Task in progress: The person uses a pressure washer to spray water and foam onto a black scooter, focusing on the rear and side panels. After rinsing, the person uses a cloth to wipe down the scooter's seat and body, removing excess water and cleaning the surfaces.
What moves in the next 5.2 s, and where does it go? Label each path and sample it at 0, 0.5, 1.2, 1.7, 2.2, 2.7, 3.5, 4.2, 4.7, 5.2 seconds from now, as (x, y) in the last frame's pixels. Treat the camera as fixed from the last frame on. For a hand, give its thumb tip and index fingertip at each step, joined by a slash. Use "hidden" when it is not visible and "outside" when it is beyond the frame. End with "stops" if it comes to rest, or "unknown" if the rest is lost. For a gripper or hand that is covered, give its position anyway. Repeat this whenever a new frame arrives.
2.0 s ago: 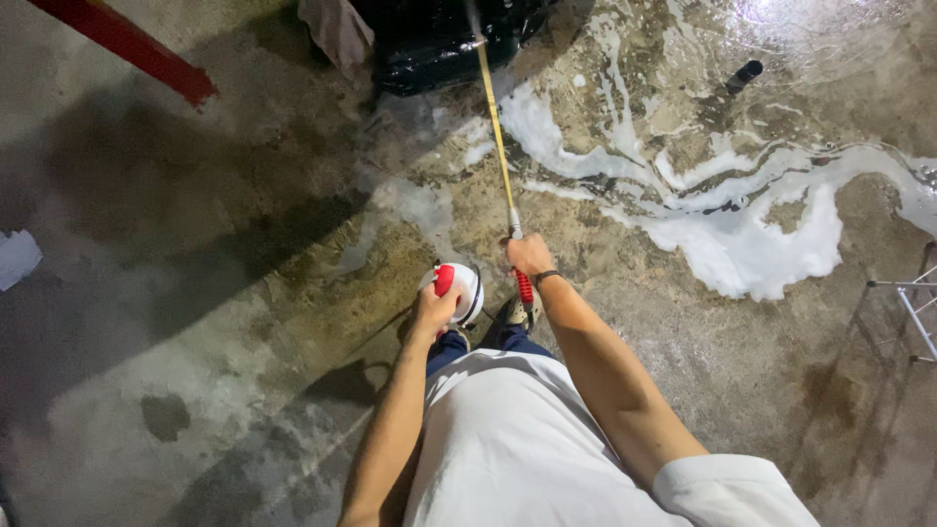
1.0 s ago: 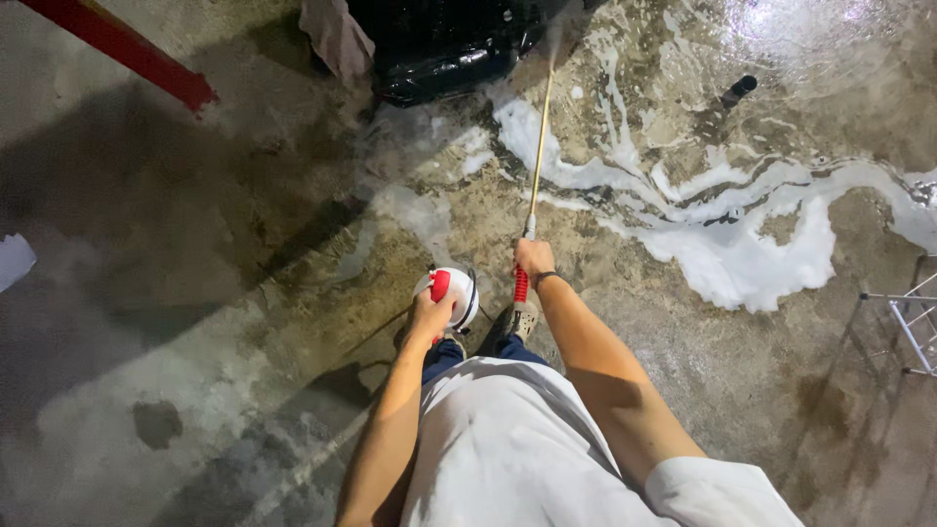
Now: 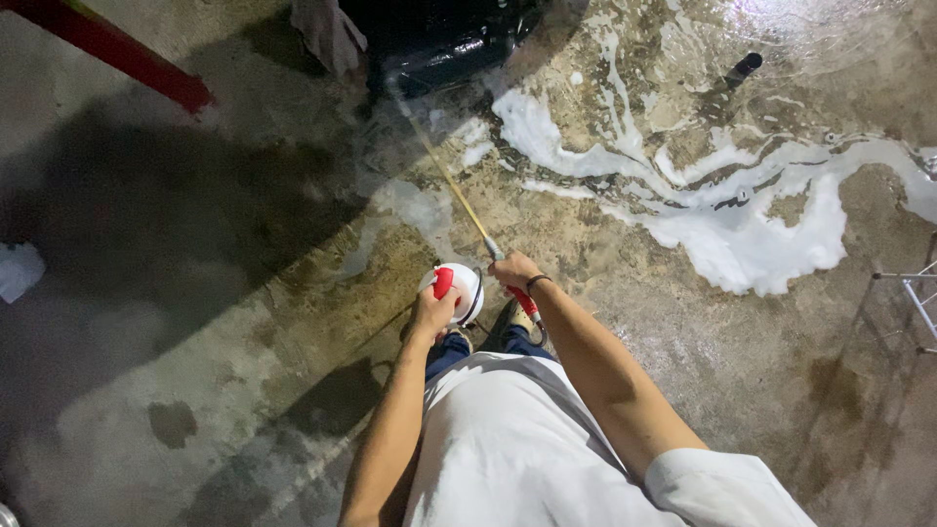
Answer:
white pump sprayer tank with red handle: (454, 293) (454, 294) (453, 295) (448, 306) (444, 324) (475, 301) (479, 298) (461, 287) (450, 286) (452, 290)
brass spray wand with red grip: (473, 220) (508, 228) (490, 205) (533, 217) (535, 271) (529, 271) (525, 241) (492, 213) (518, 181) (502, 208)
left hand: (456, 290)/(452, 294) (455, 291)/(451, 295) (454, 291)/(449, 295) (446, 302)/(445, 304) (454, 345)/(446, 339) (477, 335)/(470, 334) (486, 324)/(479, 315) (477, 317)/(465, 323) (452, 313)/(443, 320) (448, 307)/(439, 325)
right hand: (493, 267)/(501, 275) (510, 262)/(512, 272) (504, 258)/(511, 268) (525, 276)/(526, 287) (542, 319)/(546, 317) (527, 320)/(530, 324) (516, 278)/(519, 285) (504, 281)/(504, 277) (507, 240)/(505, 247) (506, 258)/(512, 269)

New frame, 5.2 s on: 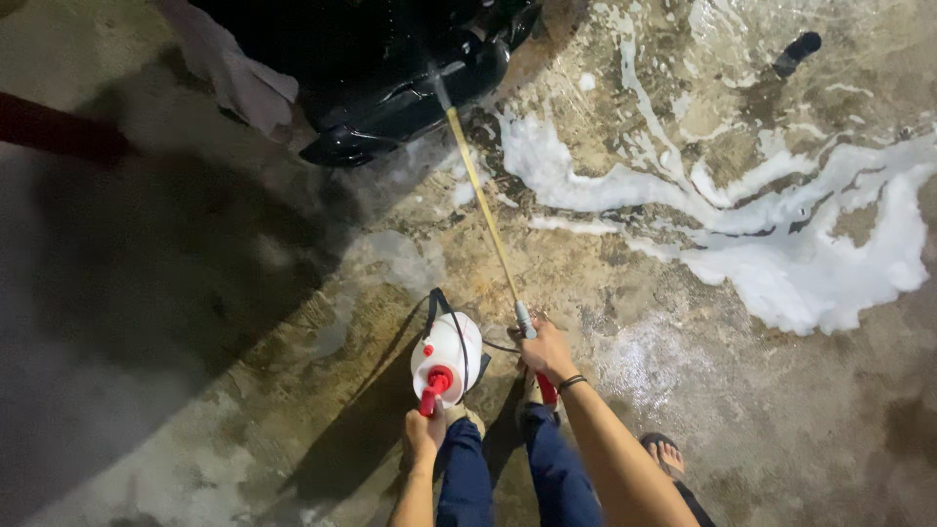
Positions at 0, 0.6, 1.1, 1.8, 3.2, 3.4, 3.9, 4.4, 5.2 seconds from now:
white pump sprayer tank with red handle: (447, 359) (450, 379) (479, 351) (489, 338) (486, 349) (484, 347) stops
brass spray wand with red grip: (502, 261) (540, 286) (564, 250) (530, 241) (510, 262) (530, 259) (509, 280) (522, 288) (464, 310)
left hand: (442, 385)/(431, 404) (474, 408)/(468, 407) (482, 400)/(472, 405) (499, 381)/(487, 390) (497, 388)/(488, 394) (495, 388)/(487, 391) (498, 387)/(490, 390) (496, 389)/(484, 398) (490, 399)/(482, 394)
right hand: (511, 328)/(519, 341) (536, 344)/(544, 363) (578, 319)/(589, 328) (554, 334)/(560, 335) (506, 341)/(515, 349) (520, 337)/(528, 350) (511, 353)/(518, 360) (524, 355)/(529, 366) (498, 391)/(501, 388)

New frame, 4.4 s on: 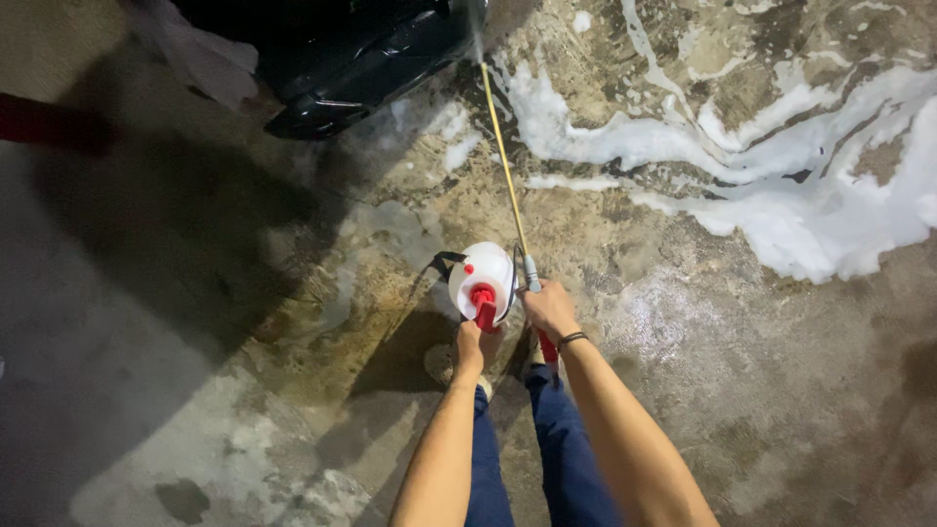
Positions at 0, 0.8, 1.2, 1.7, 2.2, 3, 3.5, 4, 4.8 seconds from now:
white pump sprayer tank with red handle: (482, 283) (480, 280) (476, 282) (474, 286) (480, 279) (476, 276) (475, 343) (467, 342) (467, 261)
brass spray wand with red grip: (518, 220) (458, 247) (482, 235) (489, 231) (463, 227) (521, 187) (546, 295) (569, 323) (575, 260)
left hand: (499, 323)/(487, 331) (494, 332)/(486, 327) (490, 327)/(482, 328) (490, 326)/(482, 334) (490, 326)/(481, 326) (492, 320)/(480, 326) (486, 366)/(479, 374) (473, 363)/(459, 365) (457, 305)/(440, 306)
right hand: (523, 290)/(529, 300) (497, 327)/(501, 324) (501, 309)/(507, 313) (513, 312)/(514, 314) (498, 317)/(500, 310) (526, 282)/(534, 291) (549, 369)/(556, 372) (562, 389)/(562, 395) (563, 357)/(567, 354)

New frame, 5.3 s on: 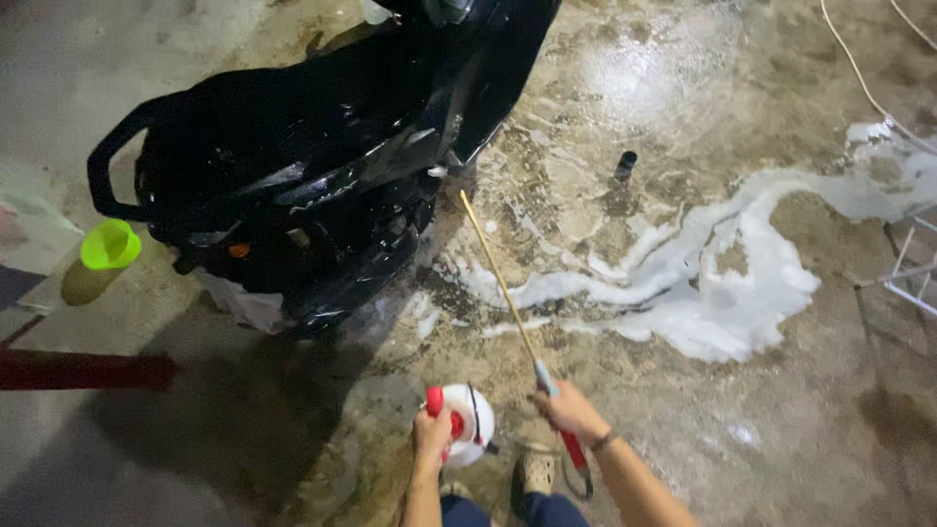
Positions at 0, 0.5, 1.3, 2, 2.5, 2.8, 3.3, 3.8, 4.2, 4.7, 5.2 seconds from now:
white pump sprayer tank with red handle: (461, 425) (484, 339) (490, 162) (477, 95) (454, 87) (451, 115) (444, 114) (442, 121) (489, 171) (527, 285) (497, 320)
brass spray wand with red grip: (527, 340) (476, 239) (437, 1) outside outside (390, 23) (389, 41) (383, 28) (401, 70) (447, 201) (434, 202)
black scooter seat: hidden hidden outside outside outside outside (309, 18) (319, 0) stops
left hand: (446, 393)/(442, 399) (487, 294)/(490, 300) (449, 56)/(447, 83) outside outside outside (261, 109)/(226, 124) (474, 154)/(466, 146) (489, 170)/(491, 174) (483, 245)/(499, 241) (502, 275)/(511, 286)
right hand: (527, 394)/(536, 405) (487, 308)/(482, 316) (445, 90)/(444, 89) (441, 46)/(442, 41) (436, 59)/(432, 54) (436, 92)/(434, 90) (436, 107)/(435, 106) (436, 105)/(442, 111) (462, 140)/(470, 146) (488, 236)/(493, 245) (472, 237)/(484, 249)

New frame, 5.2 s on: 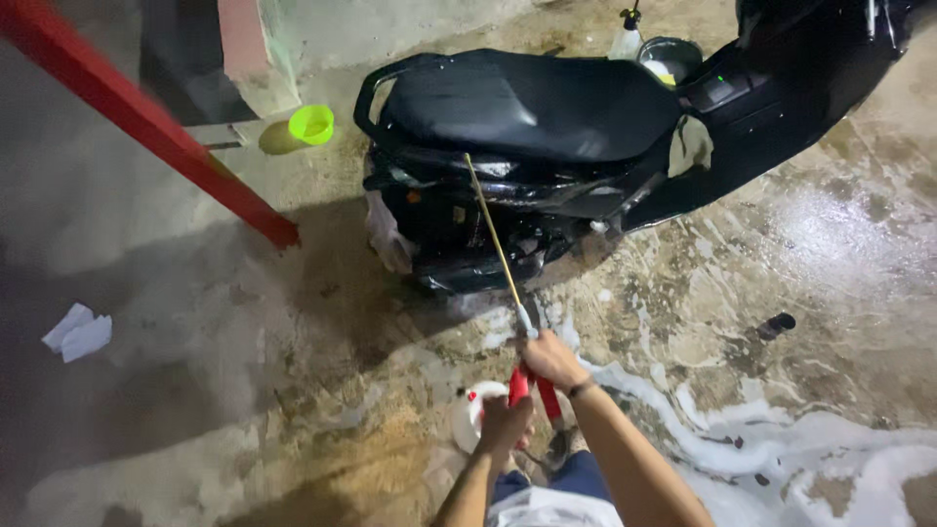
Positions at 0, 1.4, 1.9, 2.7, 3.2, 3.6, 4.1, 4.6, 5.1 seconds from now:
white pump sprayer tank with red handle: (493, 414) (587, 408) (556, 403) (495, 382) (501, 370) (515, 374) (521, 365) (512, 370) (516, 378)
brass spray wand with red grip: (512, 290) (587, 273) (541, 276) (503, 269) (544, 269) (595, 275) (569, 264) (616, 278) (575, 259)
left hand: (523, 383)/(523, 397) (594, 379)/(584, 377) (568, 375)/(559, 384) (525, 353)/(516, 378) (515, 358)/(508, 355) (525, 360)/(519, 361) (530, 352)/(521, 356) (529, 345)/(522, 347) (517, 352)/(526, 356)
right hand: (522, 336)/(524, 352) (590, 327)/(593, 340) (551, 339)/(556, 353) (513, 338)/(513, 350) (537, 321)/(541, 334) (577, 323)/(578, 337) (557, 320)/(560, 334) (592, 316)/(593, 330) (563, 314)/(564, 324)

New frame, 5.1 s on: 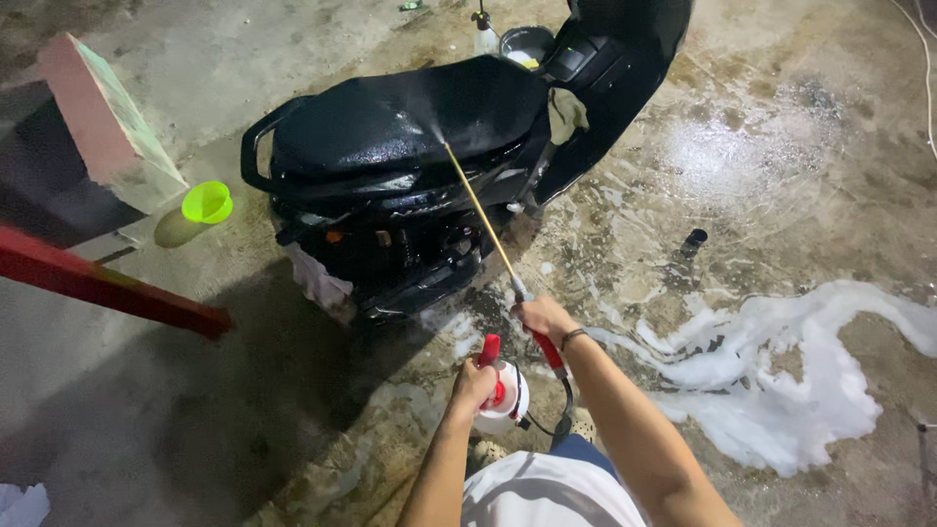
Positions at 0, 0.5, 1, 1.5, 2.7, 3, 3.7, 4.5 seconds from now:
white pump sprayer tank with red handle: (499, 395) (496, 392) (491, 392) (492, 396) (486, 396) (493, 396) (636, 415) (761, 372)
brass spray wand with red grip: (507, 262) (551, 258) (552, 284) (493, 292) (472, 308) (518, 312) (691, 347) (821, 354)
left hand: (490, 371)/(499, 370) (500, 362)/(493, 368) (496, 366)/(490, 371) (493, 366)/(491, 370) (490, 374)/(487, 374) (509, 385)/(504, 386) (659, 403)/(654, 403) (804, 387)/(799, 395)
right hand: (517, 317)/(522, 325) (545, 307)/(551, 321) (546, 334)/(549, 346) (511, 351)/(525, 363) (506, 370)/(503, 370) (523, 384)/(526, 384) (655, 409)/(662, 404) (799, 389)/(803, 391)

